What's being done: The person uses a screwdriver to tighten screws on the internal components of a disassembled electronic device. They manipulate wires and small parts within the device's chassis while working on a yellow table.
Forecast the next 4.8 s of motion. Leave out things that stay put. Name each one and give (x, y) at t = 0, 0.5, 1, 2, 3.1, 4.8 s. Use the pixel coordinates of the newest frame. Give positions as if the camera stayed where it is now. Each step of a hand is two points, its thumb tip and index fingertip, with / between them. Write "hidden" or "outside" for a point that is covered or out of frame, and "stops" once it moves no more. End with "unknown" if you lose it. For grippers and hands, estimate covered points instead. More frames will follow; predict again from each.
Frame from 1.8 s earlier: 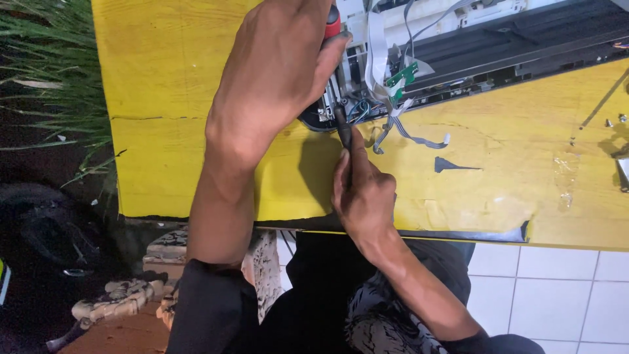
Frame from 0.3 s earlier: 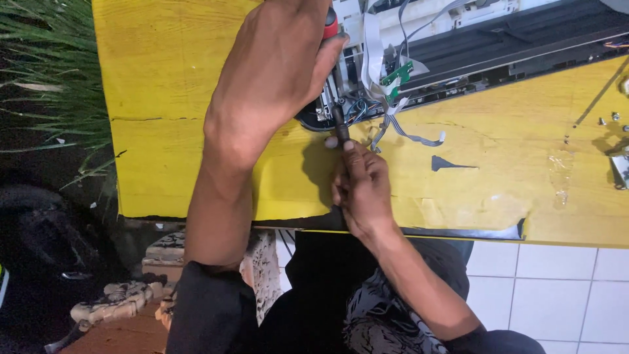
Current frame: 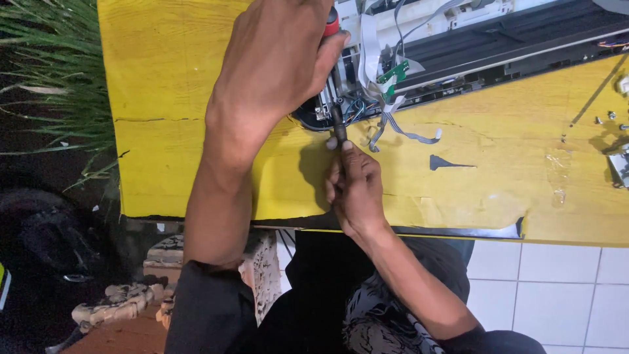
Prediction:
black-handled screwdriver: (339, 128) (337, 129) (337, 137) (401, 169) (415, 167) (585, 117)
left hand: (339, 33)/(329, 1) (340, 24)/(315, 20) (345, 29)/(317, 23) (339, 5)/outside (365, 10)/outside unknown
right hand: (348, 142)/(325, 147) (346, 145)/(323, 150) (346, 150)/(322, 158) (421, 195)/(407, 190) (431, 190)/(422, 183) outside

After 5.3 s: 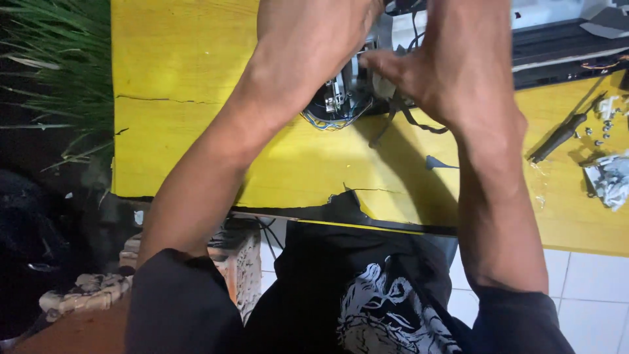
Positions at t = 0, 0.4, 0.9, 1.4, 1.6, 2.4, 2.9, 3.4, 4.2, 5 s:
red-handled screwdriver: hidden hidden (348, 25) (334, 35) (349, 35) (350, 38) (338, 43) (336, 36) (344, 70) (356, 67)

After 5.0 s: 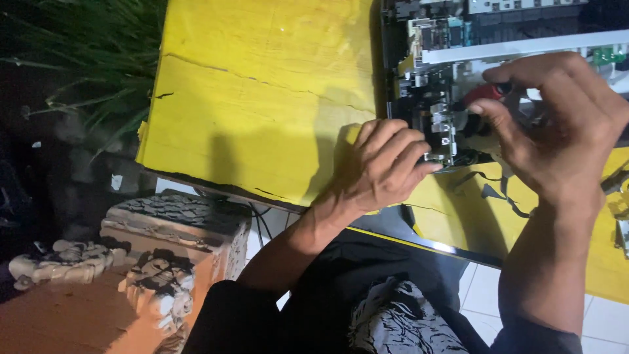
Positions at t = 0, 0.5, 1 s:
red-handled screwdriver: (482, 95) (495, 101) hidden
left hand: (443, 165)/(420, 149) (435, 170)/(421, 143) (431, 67)/(450, 49)
right hand: (463, 103)/(495, 74) (490, 101)/(520, 80) outside

